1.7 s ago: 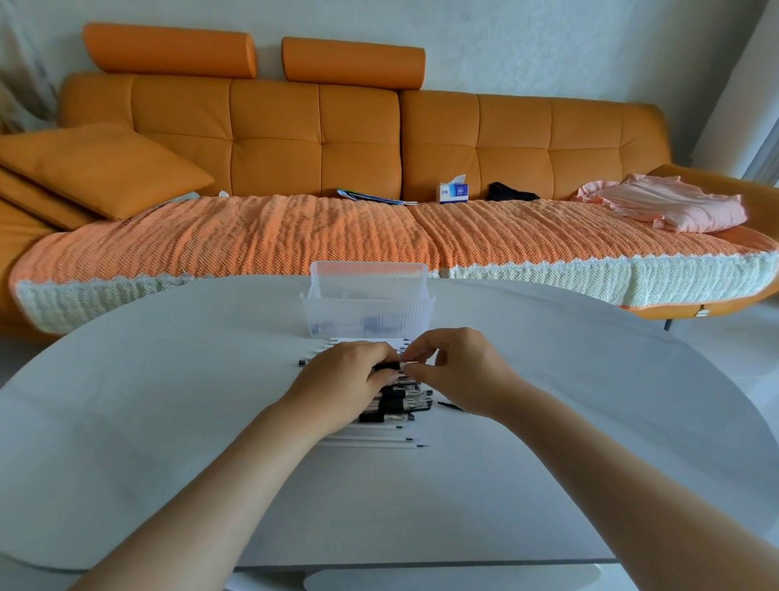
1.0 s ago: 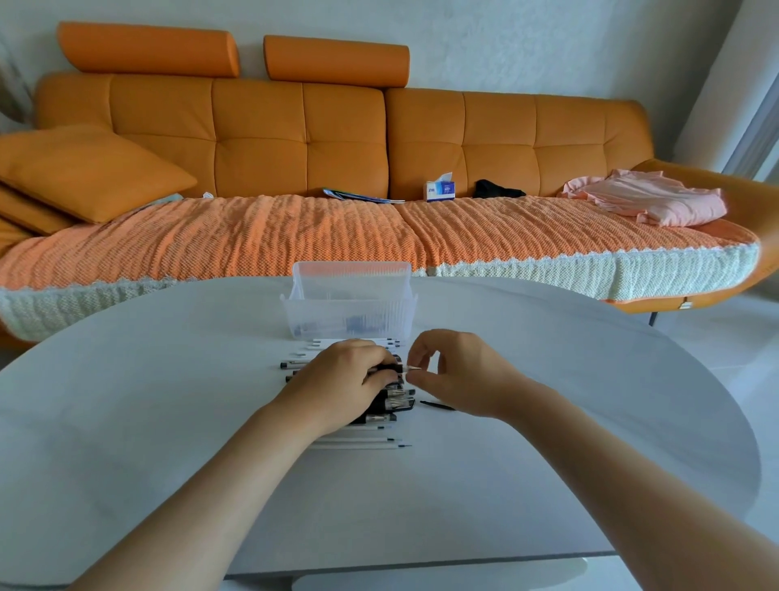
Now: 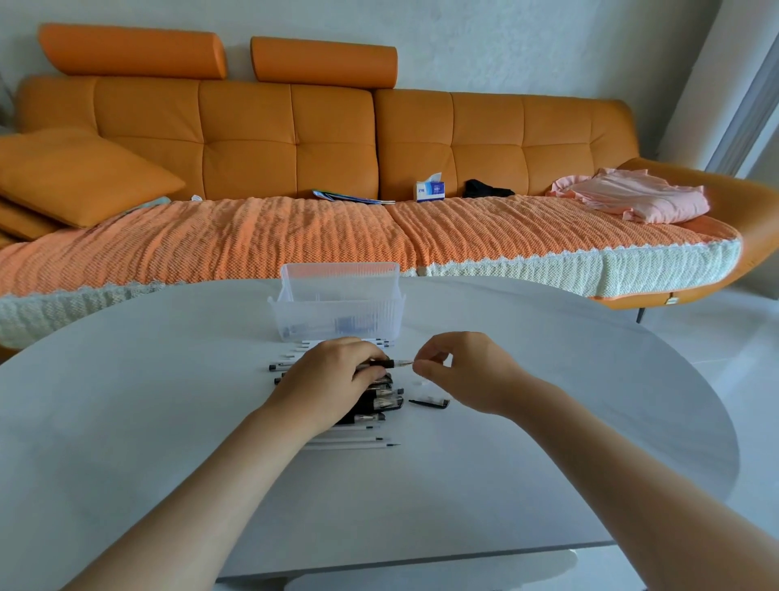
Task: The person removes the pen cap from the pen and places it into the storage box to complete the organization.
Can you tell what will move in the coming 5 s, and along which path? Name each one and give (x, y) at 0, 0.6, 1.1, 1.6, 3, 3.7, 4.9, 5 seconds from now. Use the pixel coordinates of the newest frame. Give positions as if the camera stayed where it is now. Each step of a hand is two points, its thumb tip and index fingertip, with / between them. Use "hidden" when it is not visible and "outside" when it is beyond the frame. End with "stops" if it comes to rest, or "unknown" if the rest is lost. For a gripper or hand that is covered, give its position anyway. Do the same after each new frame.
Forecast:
clear gel pen with black grip: (342, 364) (343, 372) (343, 372) (326, 363) hidden hidden hidden hidden
clear pen cap with black clip: (428, 402) (432, 375) (412, 374) (380, 361) hidden hidden hidden hidden
white pen refill: (343, 446) (343, 446) (343, 446) (343, 446) (343, 446) (341, 442) (334, 380) (333, 380)
left hand: (384, 364)/(387, 360) (384, 377)/(386, 368) (384, 371)/(391, 368) (355, 365)/(366, 354) (323, 337)/(319, 288) (384, 442)/(373, 430) (361, 386)/(359, 387) (361, 387)/(359, 387)
right hand: (415, 360)/(416, 367) (424, 377)/(429, 374) (399, 372)/(401, 374) (374, 362)/(363, 364) (383, 318)/(365, 318) (423, 378)/(418, 382) (390, 380)/(389, 383) (388, 383)/(386, 385)

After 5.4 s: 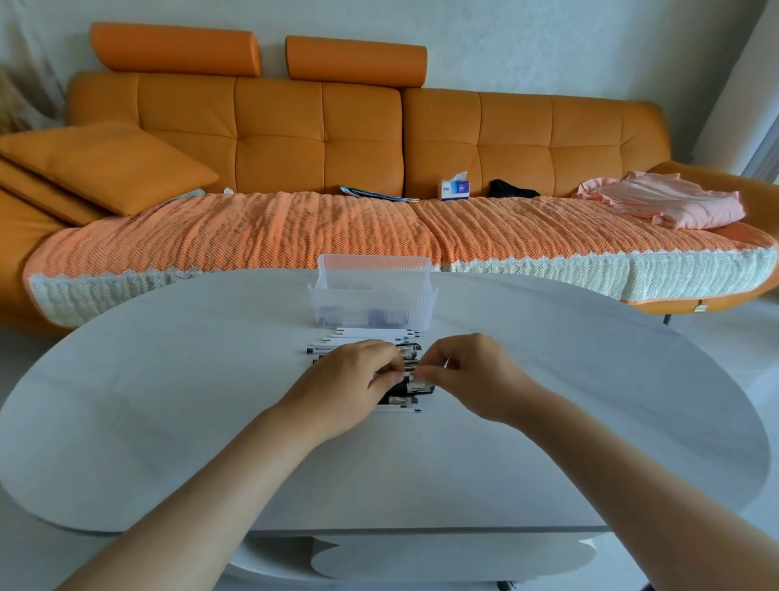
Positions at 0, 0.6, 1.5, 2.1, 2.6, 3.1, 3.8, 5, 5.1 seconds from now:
clear gel pen with black grip: hidden (362, 393) (366, 362) (372, 359) (364, 355) (374, 362) (369, 365) (348, 360) (331, 356)
clear pen cap with black clip: hidden hidden (413, 362) (414, 359) (452, 385) (455, 393) stops
white pen refill: (369, 369) (369, 389) (369, 417) stops
small metal pen tip cone: hidden hidden hidden hidden hidden hidden (412, 366) (429, 363) (437, 359)
left hand: (401, 371)/(399, 375) (405, 413)/(404, 411) (388, 364)/(393, 355) (393, 361)/(389, 357) (382, 351)/(383, 352) (400, 363)/(397, 358) (394, 361)/(394, 359) (383, 363)/(375, 362) (367, 360)/(354, 358)
right hand: (418, 370)/(425, 378) (423, 387)/(416, 384) (406, 361)/(401, 366) (408, 357)/(422, 370) (449, 381)/(444, 373) (443, 378)/(439, 363) (414, 361)/(422, 373) (429, 357)/(425, 362) (437, 353)/(432, 359)

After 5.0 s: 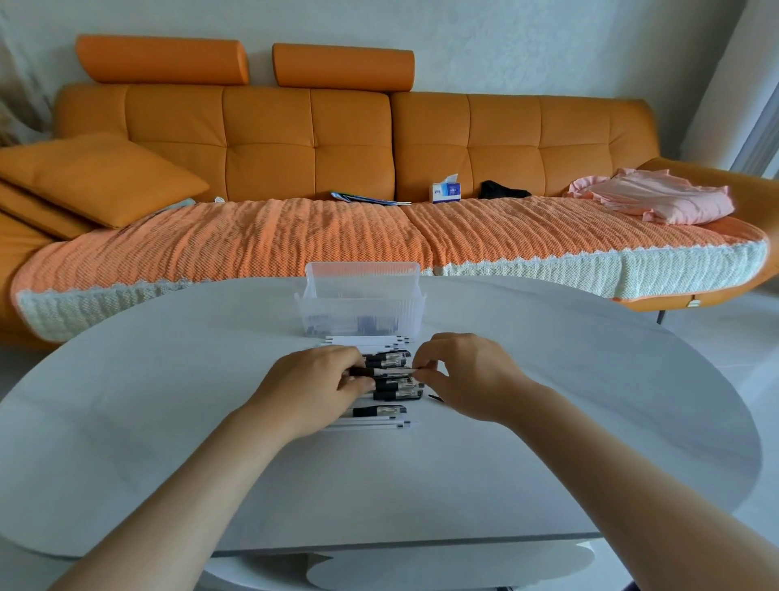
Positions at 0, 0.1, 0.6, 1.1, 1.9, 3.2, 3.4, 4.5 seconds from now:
clear gel pen with black grip: (335, 370) (318, 367) (308, 359) (318, 391) (333, 396) (292, 336) (287, 338) (306, 368)
white pen refill: (359, 426) (359, 426) (359, 426) (359, 426) (366, 427) (344, 325) (346, 325) (364, 356)
used white pen refill: (389, 372) (385, 367) (370, 358) (380, 360) (360, 346) hidden hidden hidden
small metal pen tip cone: (417, 370) (425, 366) (401, 361) (431, 360) (432, 372) stops
left hand: (370, 372)/(363, 371) (353, 370)/(341, 367) (343, 358)/(345, 355) (354, 399)/(354, 391) (367, 420)/(366, 396) (308, 327)/(314, 319) (309, 324)/(312, 326) (338, 358)/(353, 349)
right hand: (417, 364)/(413, 369) (425, 360)/(421, 366) (401, 360)/(396, 365) (429, 359)/(424, 356) (422, 343)/(413, 340) (371, 321)/(359, 323) (383, 329)/(362, 326) (395, 352)/(372, 354)

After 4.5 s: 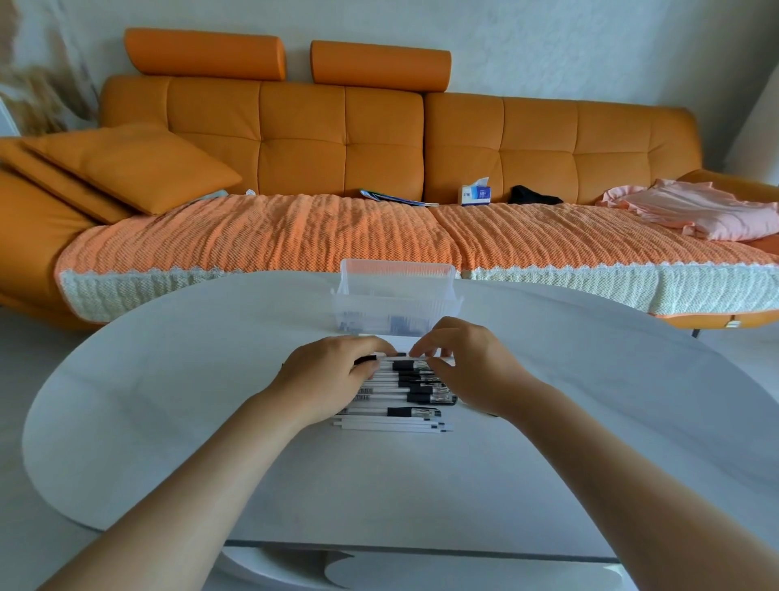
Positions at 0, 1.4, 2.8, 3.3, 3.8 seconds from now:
clear gel pen with black grip: (343, 364) (381, 361) (405, 343) (388, 358) (382, 338)
white pen refill: (399, 356) (428, 357) hidden hidden hidden
left hand: (376, 357)/(391, 348) (424, 357)/(421, 359) (458, 345)/(452, 353) (435, 344)/(442, 353) (434, 341)/(435, 346)
right hand: (432, 355)/(409, 355) (436, 360)/(438, 356) (468, 350)/(483, 358) (451, 335)/(446, 342) (448, 339)/(455, 359)

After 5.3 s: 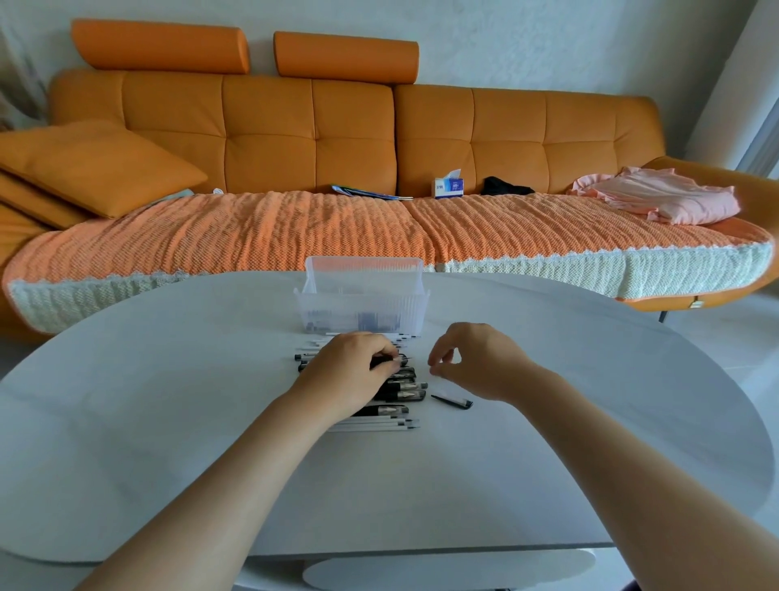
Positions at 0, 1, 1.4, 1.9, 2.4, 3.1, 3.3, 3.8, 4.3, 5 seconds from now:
clear gel pen with black grip: (351, 358) (350, 357) (356, 358) (364, 359) (364, 362) (366, 358) (366, 359) (367, 361) (361, 355) (371, 277)
clear pen cap with black clip: (452, 401) (452, 401) (452, 401) (452, 401) (452, 401) (445, 399) (449, 399) (440, 363) (413, 357) (409, 277)
small metal pen tip cone: (433, 370) (408, 357) (409, 361) (422, 364) (424, 368) (422, 360) (424, 362) (422, 365) hidden hidden
left hand: (398, 357)/(398, 353) (396, 362)/(392, 356) (405, 361)/(407, 356) (413, 359)/(417, 362) (417, 372)/(420, 367) (402, 355)/(408, 352) (403, 359)/(408, 354) (406, 363)/(410, 360) (390, 356)/(399, 353) (319, 297)/(306, 264)
right hand: (429, 364)/(427, 364) (405, 359)/(406, 355) (406, 358)/(415, 372) (420, 363)/(424, 366) (422, 368)/(424, 376) (437, 396)/(448, 385) (446, 398)/(451, 390) (431, 368)/(435, 359) (406, 359)/(421, 377) (404, 274)/(393, 268)

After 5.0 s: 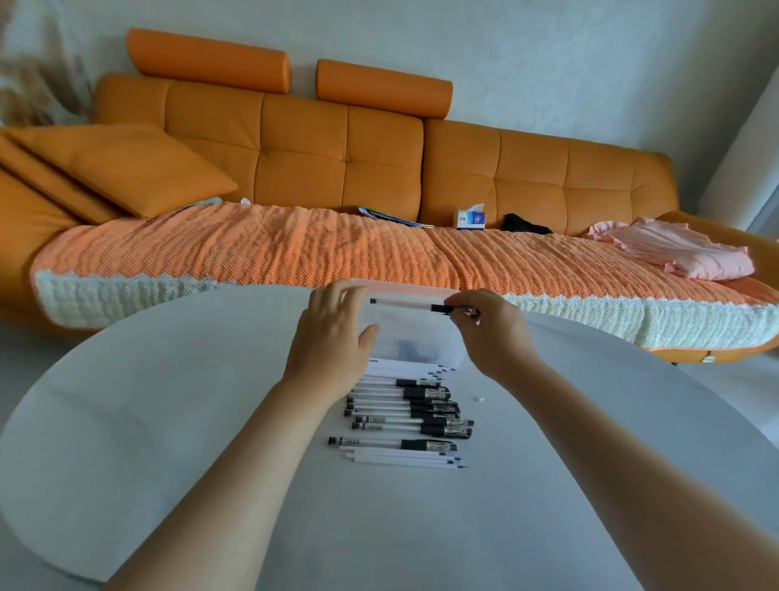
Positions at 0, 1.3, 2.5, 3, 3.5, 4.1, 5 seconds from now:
white pen refill: (410, 463) (410, 463) (423, 426) (419, 423) (414, 454) (418, 478) (418, 478)
capped gel pen with black grip: hidden hidden hidden hidden hidden (406, 433) (420, 403)
left hand: (375, 323)/(364, 288) (430, 392)/(435, 387) (446, 433)/(439, 432) (448, 419)/(442, 417) (446, 446)/(442, 443) (448, 469)/(447, 449) (430, 410)/(432, 399)
right hand: (458, 308)/(446, 300) (488, 388)/(471, 382) (483, 427)/(480, 429) (469, 423)/(467, 426) (457, 456)/(451, 435) (461, 428)/(461, 428) (452, 411)/(445, 396)

